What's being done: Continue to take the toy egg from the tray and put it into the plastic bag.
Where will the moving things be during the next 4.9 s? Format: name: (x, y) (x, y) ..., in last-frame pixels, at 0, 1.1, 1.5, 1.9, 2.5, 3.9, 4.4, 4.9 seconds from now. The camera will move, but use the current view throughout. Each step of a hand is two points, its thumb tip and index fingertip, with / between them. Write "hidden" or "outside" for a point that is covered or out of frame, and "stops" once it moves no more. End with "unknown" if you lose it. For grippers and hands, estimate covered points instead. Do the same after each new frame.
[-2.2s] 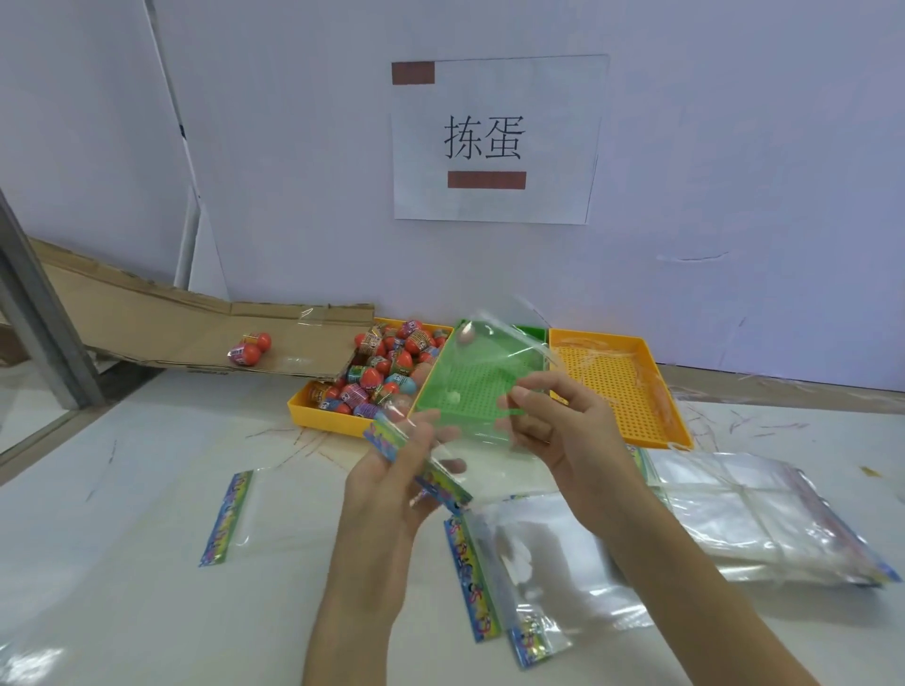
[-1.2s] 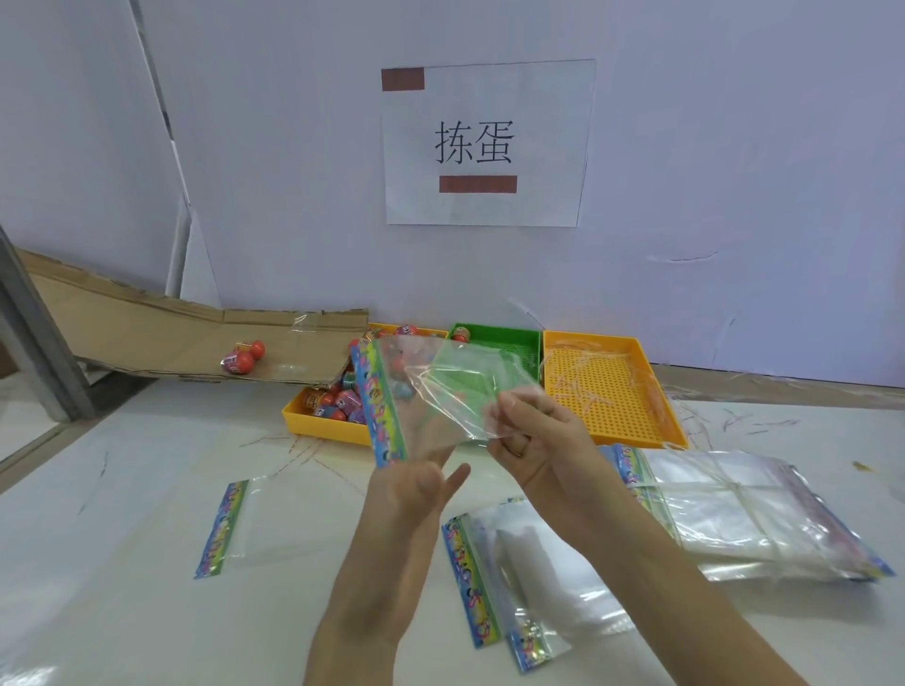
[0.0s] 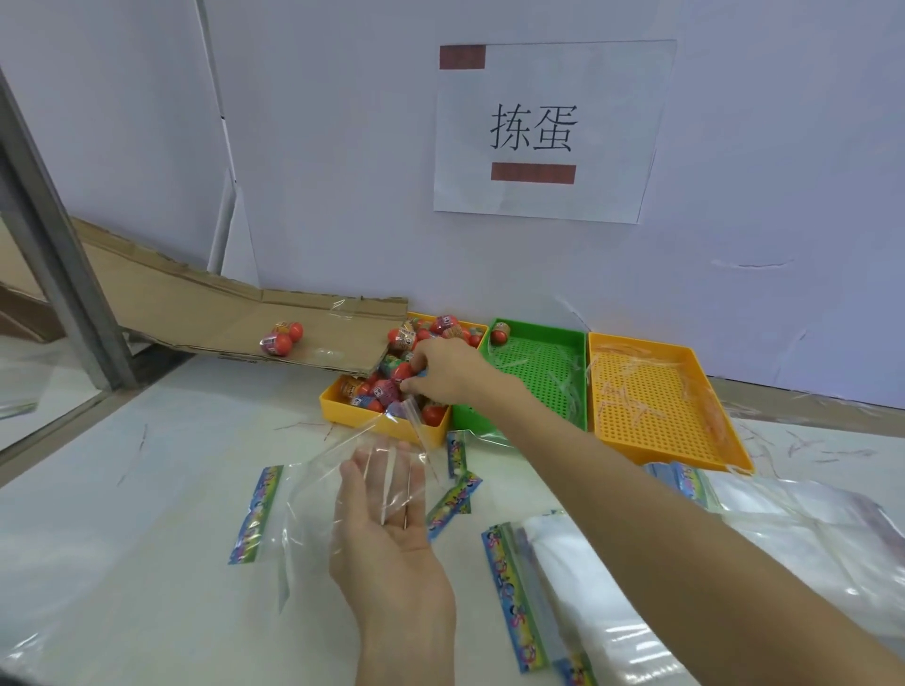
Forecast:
clear plastic bag with colorful header: (361, 495) (368, 490) (368, 479) (386, 469) (391, 469) (405, 465) (418, 460) (399, 465)
red toy egg with dark green wrapper: hidden (436, 441) (429, 463) (450, 426) (441, 450) (384, 478) (381, 475) (364, 477)
light blue toy egg: hidden (455, 404) (454, 418) (488, 391) (470, 413) (417, 452) (434, 464) (429, 473)
left hand: (348, 460)/(368, 446) (367, 448)/(390, 431) (382, 444)/(399, 423) (390, 433)/(415, 413) (419, 429)/(443, 415) (450, 437)/(463, 408) (422, 435)/(468, 409) (401, 436)/(451, 413)
right hand: (402, 382)/(419, 373) (433, 456)/(444, 428) (443, 458)/(434, 444) (466, 425)/(470, 413) (458, 445)/(448, 434) (456, 453)/(433, 425) (459, 456)/(421, 420) (452, 464)/(434, 438)

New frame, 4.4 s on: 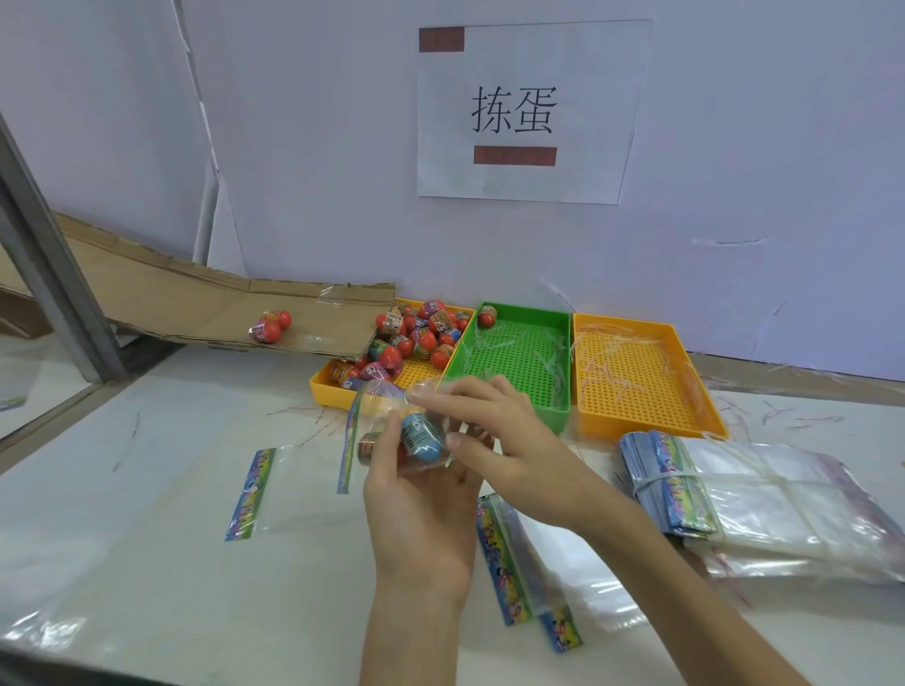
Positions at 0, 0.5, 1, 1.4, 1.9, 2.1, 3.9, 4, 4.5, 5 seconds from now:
clear plastic bag with colorful header: (406, 434) (388, 439) (368, 454) (351, 475) (348, 469) (346, 464) (448, 454) stops
red toy egg with dark green wrapper: (371, 448) (354, 452) (336, 463) (316, 491) (316, 486) (312, 486) (420, 468) (421, 468) (418, 468) (426, 463)
light blue toy egg: (421, 437) (417, 446) (398, 452) (375, 468) (380, 463) (374, 460) (479, 455) (480, 455) (475, 456) (483, 451)
blue toy egg with purple wrapper: hidden hidden hidden hidden (379, 372) (412, 325) (469, 418) (472, 419) (464, 418) (463, 419)
red toy egg with orange wrapper: hidden hidden hidden hidden hidden hidden (541, 375) (544, 375) (506, 398) (501, 403)
left hand: (409, 409)/(453, 385) (389, 411)/(437, 388) (370, 413)/(403, 394) (335, 434)/(365, 415) (336, 433)/(372, 419) (332, 430)/(368, 410) (462, 416)/(485, 401) (454, 414)/(476, 403) (447, 414)/(478, 403) (462, 411)/(482, 395)
right hand: (446, 430)/(408, 397) (439, 437)/(421, 413) (479, 404)/(446, 409) (416, 354)/(407, 353) (398, 377)/(393, 367) (417, 335)/(411, 325) (519, 381)/(524, 361) (525, 374)/(530, 360) (510, 392)/(512, 377) (504, 398)/(503, 385)

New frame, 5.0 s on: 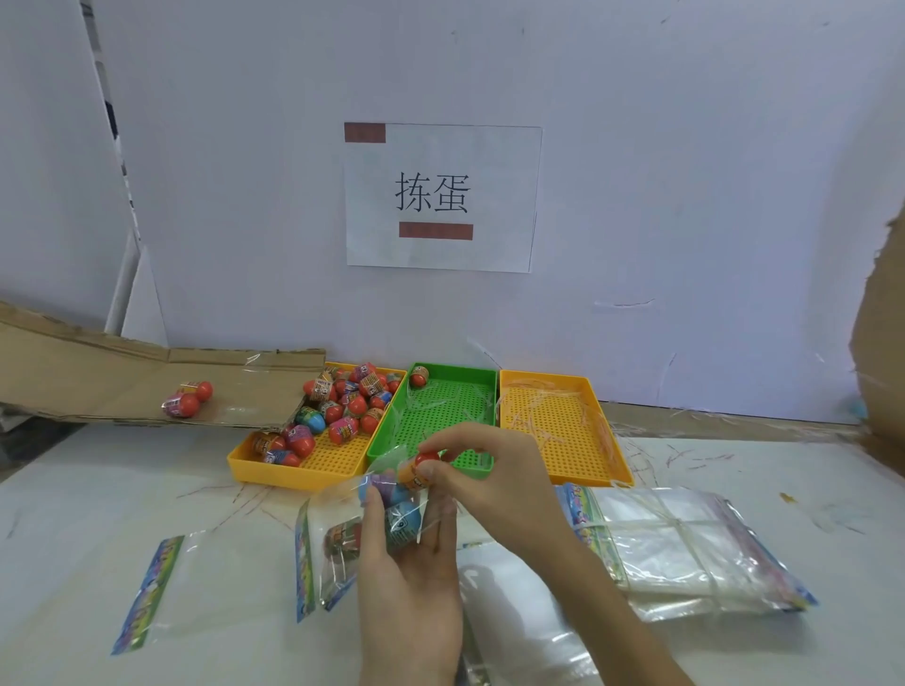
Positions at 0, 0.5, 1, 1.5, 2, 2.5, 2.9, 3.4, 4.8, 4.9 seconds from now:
clear plastic bag with colorful header: (368, 523) (368, 520) (369, 513) (361, 515) (419, 469) (426, 452) (447, 441) (453, 471) (444, 470) (452, 465)
red toy egg with dark green wrapper: (344, 539) (344, 537) (345, 548) (340, 547) (418, 500) (437, 484) (469, 469) (482, 503) (481, 499) (486, 493)
light blue toy egg: (403, 521) (405, 519) (405, 517) (400, 511) (455, 469) (455, 439) (475, 417) (453, 450) (457, 465) (466, 467)
blue toy egg with purple wrapper: (382, 489) (351, 500) (335, 517) (326, 512) (395, 473) (405, 468) (434, 463) hidden hidden (440, 503)
red toy egg with orange wrapper: (419, 470) (396, 483) (361, 483) (364, 488) (429, 449) (423, 430) (443, 421) (426, 481) (424, 474) (432, 461)
left hand: (379, 481)/(403, 462) (383, 480)/(405, 454) (382, 479)/(408, 449) (383, 479)/(402, 451) (388, 483)/(406, 473) (411, 489)/(410, 458) (437, 496)/(429, 491) (442, 473)/(431, 454) (463, 477)/(437, 456) (469, 491)/(449, 465)
right hand: (421, 464)/(420, 452) (404, 469)/(411, 471) (403, 484)/(371, 463) (406, 489)/(398, 483) (472, 443)/(460, 442) (435, 420)/(490, 371) (464, 426)/(464, 397) (460, 469)/(429, 428) (446, 439)/(449, 425) (457, 429)/(462, 416)

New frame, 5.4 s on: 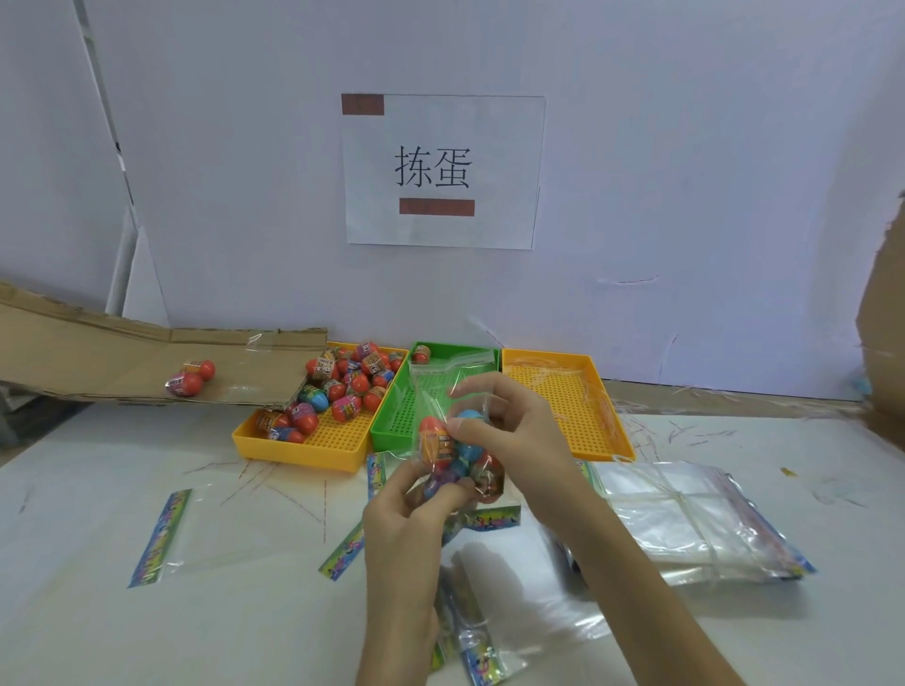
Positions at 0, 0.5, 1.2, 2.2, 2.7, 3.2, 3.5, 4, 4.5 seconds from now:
clear plastic bag with colorful header: (458, 450) (440, 467) (440, 494) (455, 518) (460, 532) (472, 545) (476, 548) (469, 525) (398, 504)
red toy egg with dark green wrapper: (488, 480) (479, 492) (472, 512) (481, 525) (486, 531) (493, 546) (494, 552) (489, 541) (417, 517)
light blue toy egg: (470, 436) (454, 448) (447, 476) hidden hidden hidden hidden (469, 497) (399, 484)
blue toy egg with purple wrapper: (438, 485) (438, 506) (437, 536) (469, 553) (462, 566) (470, 577) (470, 578) (464, 576) hidden
red toy egg with orange wrapper: (434, 443) (419, 471) (413, 500) (448, 507) (446, 515) (458, 521) (462, 524) (458, 521) (373, 519)
thin clear adhesive backing strip: hidden hidden hidden hidden hidden hidden hidden (460, 424) (530, 390)
left hand: (467, 479)/(463, 457) (455, 493)/(456, 484) (373, 449)/(392, 441) (407, 450)/(416, 439) (420, 451)/(431, 444) (431, 453)/(448, 448) (435, 456)/(450, 448) (427, 455)/(441, 453) (322, 476)/(337, 466)
right hand: (443, 423)/(449, 396) (424, 448)/(425, 407) (449, 420)/(438, 424) (422, 443)/(412, 440) (411, 445)/(404, 439) (419, 438)/(413, 443) (428, 432)/(429, 442) (466, 397)/(466, 411) (566, 356)/(552, 366)

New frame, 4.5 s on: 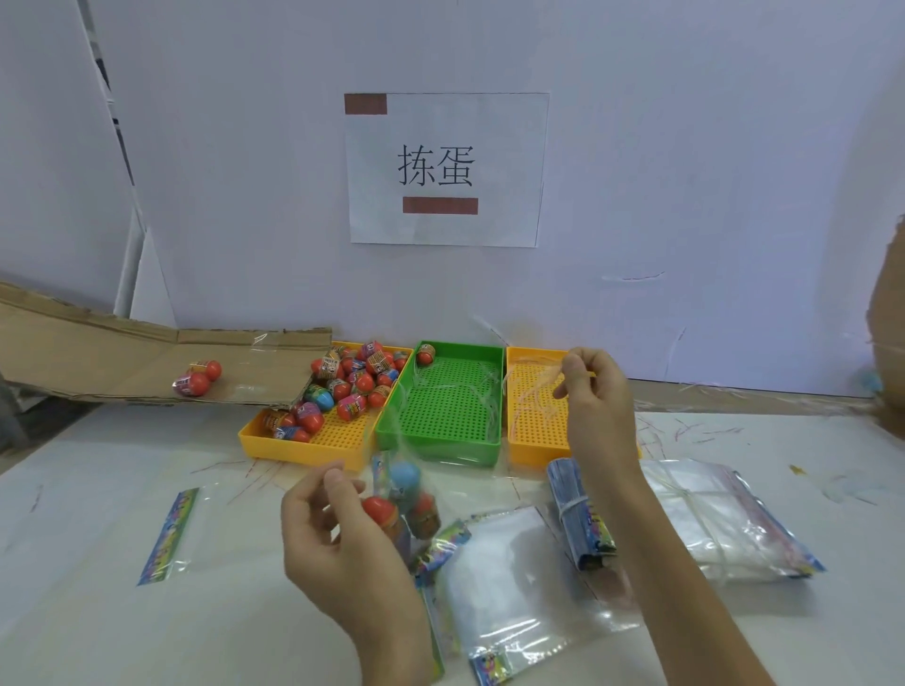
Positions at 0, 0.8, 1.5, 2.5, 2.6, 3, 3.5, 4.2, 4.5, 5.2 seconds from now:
clear plastic bag with colorful header: (403, 502) (427, 508) (436, 491) (500, 424) (502, 427) (495, 427) (494, 429) (493, 445) (492, 446) (478, 452)
red toy egg with dark green wrapper: (423, 515) (447, 526) (459, 508) (521, 441) (522, 443) (512, 439) (518, 438) (515, 454) (510, 457) (496, 455)
light blue toy egg: (404, 482) (430, 490) (437, 476) (512, 410) (513, 412) (500, 409) (504, 412) (502, 418) (501, 425) (486, 425)
blue toy egg with purple wrapper: hidden hidden (428, 544) (487, 447) (490, 447) (478, 445) (482, 449) (477, 463) (473, 465) (457, 467)
red toy egg with orange wrapper: (379, 518) (408, 519) (422, 506) (481, 412) (484, 410) (470, 414) (477, 416) (471, 423) (469, 423) hidden
thin clear adhesive backing strip: (534, 388) (676, 356) hidden hidden hidden hidden hidden hidden hidden hidden
left hand: (327, 475)/(342, 464) (356, 466)/(371, 459) (367, 447)/(386, 449) (471, 366)/(470, 374) (500, 396)/(496, 390) (473, 398)/(482, 388) (495, 410)/(484, 396) (510, 419)/(510, 393) (505, 425)/(504, 401) (476, 437)/(469, 431)
right hand: (571, 353)/(557, 364) (686, 335)/(672, 342) (474, 426)/(472, 435) (537, 389)/(539, 394) (538, 391)/(541, 397) (529, 399)/(532, 401) (505, 392)/(506, 398) (509, 403)/(507, 405) (503, 407)/(497, 400) (509, 424)/(506, 362)

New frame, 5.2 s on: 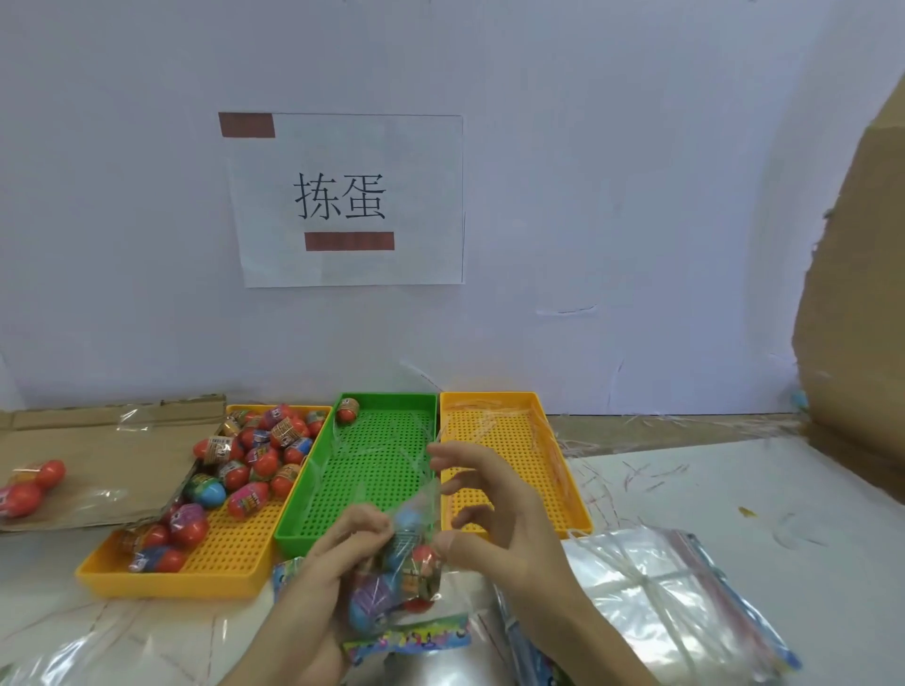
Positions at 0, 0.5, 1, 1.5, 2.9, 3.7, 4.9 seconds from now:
clear plastic bag with colorful header: (399, 573) (417, 604) (424, 615) (423, 643) (414, 560) (384, 499) (326, 522)
red toy egg with dark green wrapper: (421, 574) (441, 606) (445, 626) hidden (445, 573) (415, 493) (353, 510)
light blue toy egg: (407, 533) (422, 576) hidden hidden (425, 527) (377, 475) (308, 502)
blue toy egg with purple wrapper: (372, 601) (388, 619) (402, 639) (409, 640) (396, 594) (392, 539) (335, 559)
red toy egg with orange wrapper: hidden hidden (395, 568) hidden (390, 535) (356, 509) (286, 547)
left hand: (397, 548)/(384, 549) (426, 557)/(417, 548) (446, 559)/(449, 539) (434, 568)/(446, 543) (380, 496)/(402, 494) (320, 477)/(358, 474) (282, 468)/(289, 471)
right hand: (432, 540)/(424, 459) (423, 530)/(414, 526) (401, 541)/(412, 528) (401, 546)/(384, 552) (449, 505)/(445, 503) (439, 513)/(434, 506) (377, 571)/(378, 616)

